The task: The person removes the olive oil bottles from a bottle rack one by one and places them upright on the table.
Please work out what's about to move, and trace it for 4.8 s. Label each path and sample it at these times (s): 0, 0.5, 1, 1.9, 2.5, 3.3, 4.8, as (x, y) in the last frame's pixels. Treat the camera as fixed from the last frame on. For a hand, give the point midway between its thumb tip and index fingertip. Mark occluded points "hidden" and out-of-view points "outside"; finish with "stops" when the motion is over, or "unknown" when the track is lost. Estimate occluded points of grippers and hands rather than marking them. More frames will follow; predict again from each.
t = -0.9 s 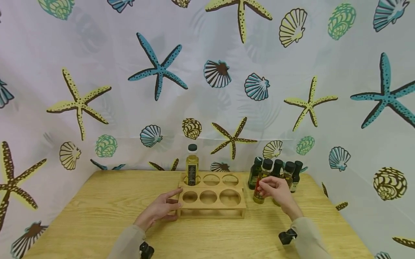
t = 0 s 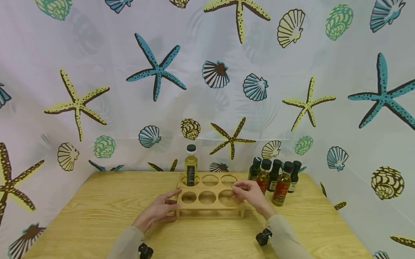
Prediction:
right hand: (219, 181) (214, 182) (206, 182) (195, 176) (190, 168) (185, 157) (187, 152)

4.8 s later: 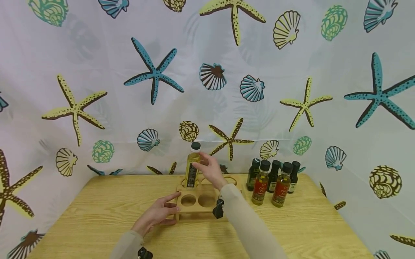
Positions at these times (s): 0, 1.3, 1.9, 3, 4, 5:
yellow olive oil bottle with black label: (193, 167) (208, 164) (219, 167) (247, 171) (265, 172) (276, 181)
right hand: (186, 154) (200, 149) (209, 152) (237, 154) (254, 155) (263, 165)

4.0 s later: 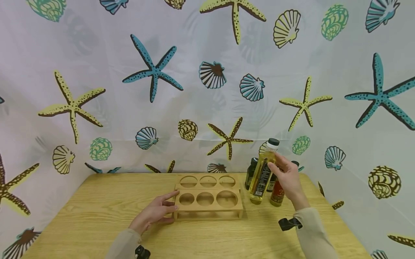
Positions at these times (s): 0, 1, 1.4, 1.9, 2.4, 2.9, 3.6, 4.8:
yellow olive oil bottle with black label: (264, 171) (276, 181) (282, 184) (288, 187) (296, 189) (299, 190) (302, 186) (304, 185)
right hand: (253, 155) (263, 165) (268, 168) (274, 171) (281, 173) (285, 175) (286, 171) (285, 168)

